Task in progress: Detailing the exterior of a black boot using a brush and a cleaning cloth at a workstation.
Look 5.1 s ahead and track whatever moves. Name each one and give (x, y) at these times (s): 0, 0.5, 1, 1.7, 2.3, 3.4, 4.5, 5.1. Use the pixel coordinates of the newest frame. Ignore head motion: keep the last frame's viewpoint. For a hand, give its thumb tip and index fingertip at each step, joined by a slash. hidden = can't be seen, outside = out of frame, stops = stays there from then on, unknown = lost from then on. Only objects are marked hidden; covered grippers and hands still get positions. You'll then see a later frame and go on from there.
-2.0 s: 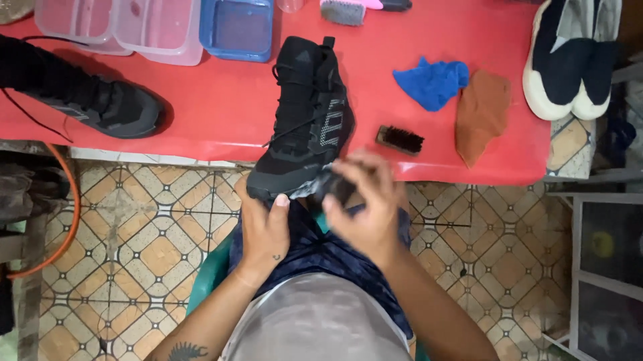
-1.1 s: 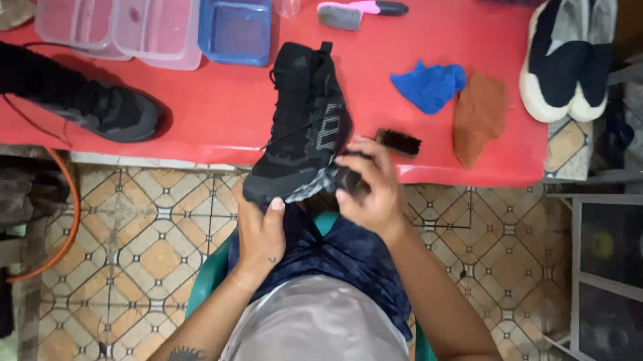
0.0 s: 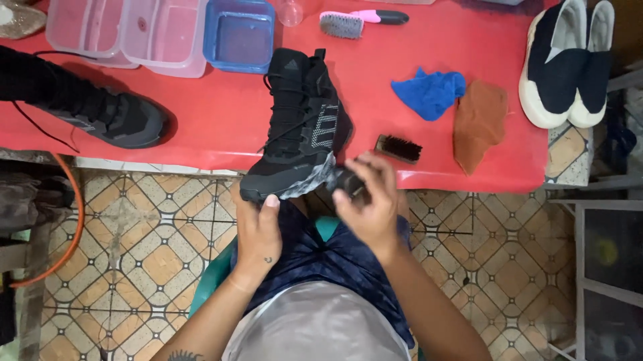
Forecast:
black scrubbing brush: (347, 182) (353, 178) (345, 190) (317, 209) (336, 191) (396, 107) (381, 102) (381, 102)
blue cloth: (430, 93) (430, 93) (430, 93) (430, 93) (430, 93) (430, 93) (436, 88) (407, 137)
left hand: (269, 197)/(257, 182) (278, 195)/(260, 180) (285, 203)/(265, 184) (287, 203)/(266, 181) (279, 202)/(264, 185) (277, 201)/(260, 185) (270, 200)/(257, 183) (267, 199)/(256, 181)
right hand: (335, 191)/(348, 164) (344, 186)/(359, 158) (326, 201)/(342, 166) (298, 226)/(314, 188) (321, 206)/(338, 170) (408, 97)/(403, 98) (441, 100)/(453, 92) (423, 132)/(424, 105)

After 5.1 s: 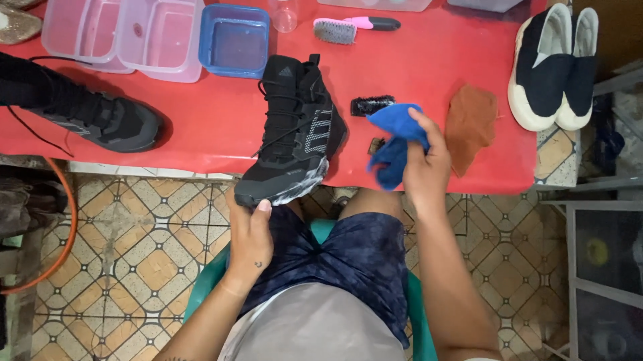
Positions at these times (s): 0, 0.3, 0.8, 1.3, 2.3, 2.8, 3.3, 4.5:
blue cloth: (397, 140) (420, 140) (414, 107) stops
orange cloth: (471, 124) (471, 124) (475, 104) (482, 124) (342, 170) (329, 179) (319, 191) (353, 181)
left hand: (261, 202)/(250, 185) (261, 201)/(248, 181) (263, 202)/(250, 182) (264, 202)/(252, 183) (272, 202)/(255, 182) (275, 196)/(255, 180) (282, 197)/(257, 180) (276, 200)/(255, 180)
right hand: (413, 136)/(413, 110) (441, 126)/(446, 109) (454, 121)/(483, 90) (485, 123)/(495, 122) (343, 178)/(335, 147) (338, 190)/(322, 173) (324, 203)/(315, 187) (363, 183)/(364, 166)

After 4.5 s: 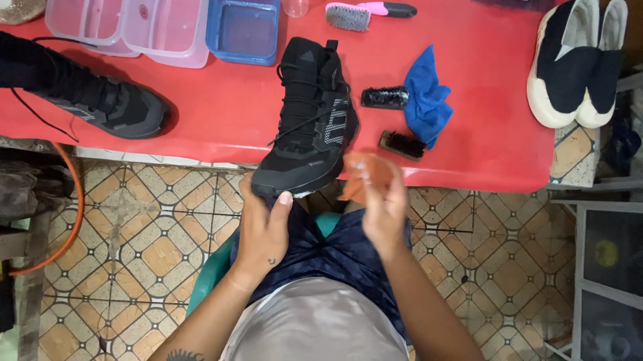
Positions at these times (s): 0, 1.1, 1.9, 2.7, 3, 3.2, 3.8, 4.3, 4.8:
orange cloth: (366, 175) (314, 214) (333, 207) (315, 216) (319, 217) (321, 221) (333, 214) (333, 194) (340, 196)
right hand: (373, 177)/(375, 159) (316, 223)/(314, 205) (334, 206)/(335, 184) (319, 212)/(313, 197) (322, 212)/(312, 198) (328, 217)/(315, 199) (343, 214)/(322, 199) (340, 198)/(334, 186) (339, 203)/(346, 187)

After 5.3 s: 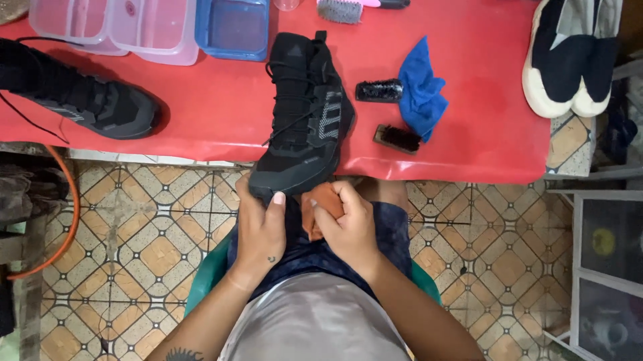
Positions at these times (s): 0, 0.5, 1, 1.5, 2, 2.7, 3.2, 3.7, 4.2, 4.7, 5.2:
black hiking boot: (302, 118) (299, 118) (296, 118) (298, 118) (298, 117) (300, 119) (302, 121) (292, 115) (286, 116) (287, 117) (291, 120)
orange cloth: (320, 209) (344, 199) (326, 182) (342, 164) (317, 213) (334, 184) (371, 145) (323, 188) (334, 108) (364, 99) (342, 128)
left hand: (274, 192)/(259, 170) (269, 191)/(255, 172) (257, 194)/(250, 176) (260, 193)/(252, 172) (255, 189)/(246, 170) (269, 193)/(254, 171) (269, 196)/(252, 169) (244, 182)/(237, 156) (240, 182)/(240, 156) (238, 181)/(233, 153) (238, 186)/(236, 159)
right hand: (322, 203)/(326, 196) (347, 197)/(355, 185) (332, 193)/(319, 171) (346, 168)/(346, 149) (330, 204)/(309, 190) (340, 186)/(328, 164) (379, 147)/(368, 129) (328, 189)/(323, 173) (342, 118)/(330, 97) (367, 104)/(373, 82) (340, 144)/(340, 123)

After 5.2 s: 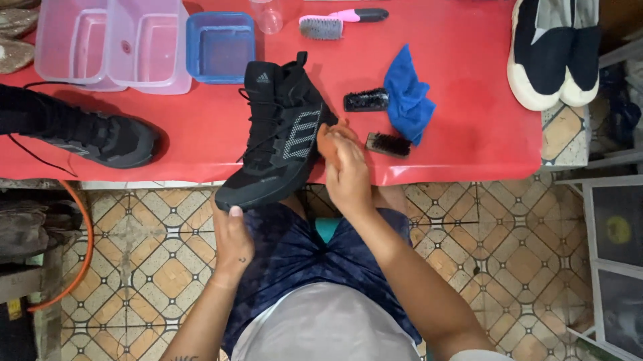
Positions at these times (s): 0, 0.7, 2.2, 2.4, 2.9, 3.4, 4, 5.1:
black hiking boot: (280, 137) (273, 133) (324, 160) (331, 167) (332, 205) (353, 239) (349, 240) (348, 251)
orange cloth: (333, 139) (433, 124) (456, 130) stops
left hand: (234, 204)/(231, 179) (222, 198)/(213, 171) (208, 213)/(238, 178) (230, 223)/(248, 186) (231, 259)/(224, 210) (250, 300)/(238, 224) (227, 295)/(228, 233) (209, 301)/(247, 245)
right hand: (330, 156)/(329, 136) (437, 119)/(485, 95) (372, 187)/(395, 159) (383, 202)/(402, 174) (406, 238)/(415, 202) (454, 258)/(444, 224) (443, 270)/(436, 236) (411, 299)/(424, 241)

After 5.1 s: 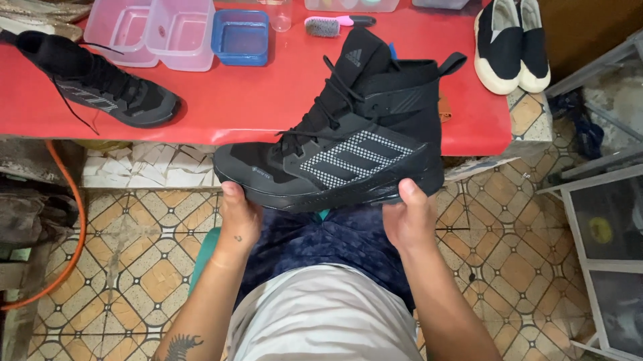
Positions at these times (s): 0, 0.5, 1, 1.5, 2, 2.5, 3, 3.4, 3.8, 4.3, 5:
black hiking boot: (348, 136) (355, 131) (356, 131) (355, 131) (361, 134) (367, 139) (370, 142) (370, 141) (369, 140) (366, 139) (364, 141)
left hand: (228, 164)/(258, 154) (265, 185)/(245, 149) (305, 216)/(250, 155) (268, 194)/(229, 155) (211, 186)/(225, 165) (288, 206)/(234, 159) (250, 184)/(237, 156) (281, 201)/(236, 155) (260, 191)/(238, 155) (253, 186)/(237, 156) (212, 174)/(236, 160)
right hand: (402, 175)/(411, 134) (419, 167)/(410, 140) (419, 169)/(413, 139) (432, 166)/(414, 135) (440, 171)/(420, 137) (436, 186)/(419, 146) (437, 190)/(427, 140) (437, 188)/(427, 142) (437, 187)/(421, 141) (436, 186)/(422, 143) (430, 189)/(420, 146)

